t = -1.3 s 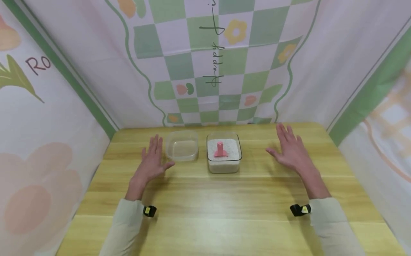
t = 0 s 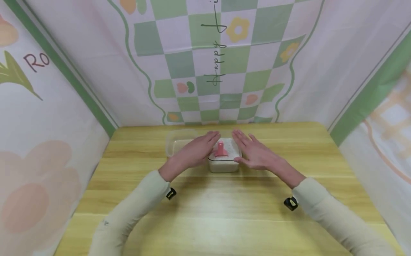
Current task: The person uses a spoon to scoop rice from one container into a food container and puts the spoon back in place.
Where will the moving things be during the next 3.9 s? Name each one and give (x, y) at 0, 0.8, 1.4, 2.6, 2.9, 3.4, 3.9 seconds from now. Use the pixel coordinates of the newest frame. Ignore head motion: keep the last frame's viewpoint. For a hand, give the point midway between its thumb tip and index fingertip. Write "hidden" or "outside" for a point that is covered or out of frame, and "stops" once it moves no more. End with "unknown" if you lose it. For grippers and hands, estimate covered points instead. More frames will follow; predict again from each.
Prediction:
pink plastic scoop: (221, 150) (221, 151) (221, 151) (218, 141) (217, 143) (221, 143) (221, 143)
left hand: (225, 143) (234, 151) (230, 141) (212, 141) (212, 143) (215, 146) (217, 146)

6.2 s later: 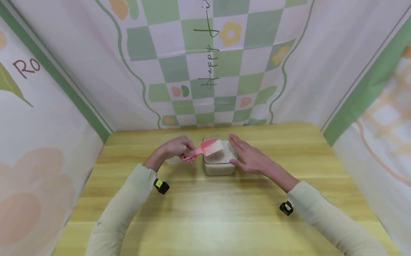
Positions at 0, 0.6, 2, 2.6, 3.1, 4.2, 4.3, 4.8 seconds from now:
pink plastic scoop: (207, 148) (200, 146) (170, 150) (166, 151) stops
left hand: (203, 156) (197, 155) (170, 159) (166, 160) (165, 160) stops

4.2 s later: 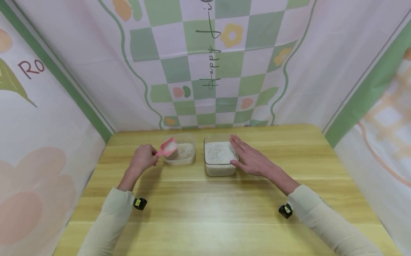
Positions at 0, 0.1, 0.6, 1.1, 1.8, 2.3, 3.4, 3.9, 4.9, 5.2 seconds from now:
pink plastic scoop: (166, 149) (166, 148) (167, 148) (166, 145) (169, 143) (177, 139) (202, 139) (209, 140) (218, 149) (218, 150)
left hand: (166, 158) (166, 158) (165, 157) (163, 159) (165, 158) (174, 150) (194, 144) (203, 147) (223, 148) (219, 151)

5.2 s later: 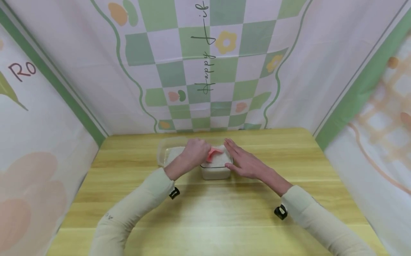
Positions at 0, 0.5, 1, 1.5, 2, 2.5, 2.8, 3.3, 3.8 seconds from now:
pink plastic scoop: (213, 153) (212, 155) (211, 157) (209, 158) (208, 158) (208, 158) (207, 157) (205, 155) (203, 153)
left hand: (214, 154) (213, 157) (209, 161) (207, 162) (204, 162) (203, 162) (202, 162) (200, 162) (199, 161)

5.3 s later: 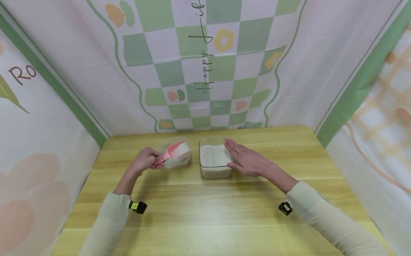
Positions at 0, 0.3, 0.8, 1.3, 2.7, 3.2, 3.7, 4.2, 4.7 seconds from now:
pink plastic scoop: (174, 152) (171, 154) (171, 154) (168, 155) (165, 153) (164, 153) (162, 150) (168, 147) (180, 141)
left hand: (171, 158) (169, 159) (168, 160) (166, 160) (162, 157) (161, 157) (158, 156) (165, 152) (176, 146)

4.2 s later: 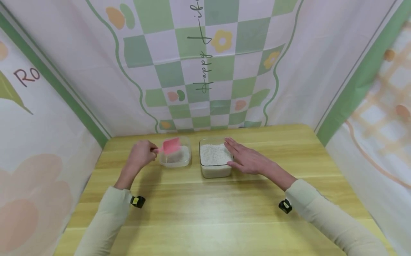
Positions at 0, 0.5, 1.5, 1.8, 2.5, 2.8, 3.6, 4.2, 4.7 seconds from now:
pink plastic scoop: (169, 146) (180, 141) (202, 143) (205, 144) (215, 149) (214, 151) (215, 153) (211, 154) (210, 153)
left hand: (165, 151) (177, 146) (195, 147) (204, 146) (220, 151) (218, 155) (219, 152) (207, 151) (204, 153)

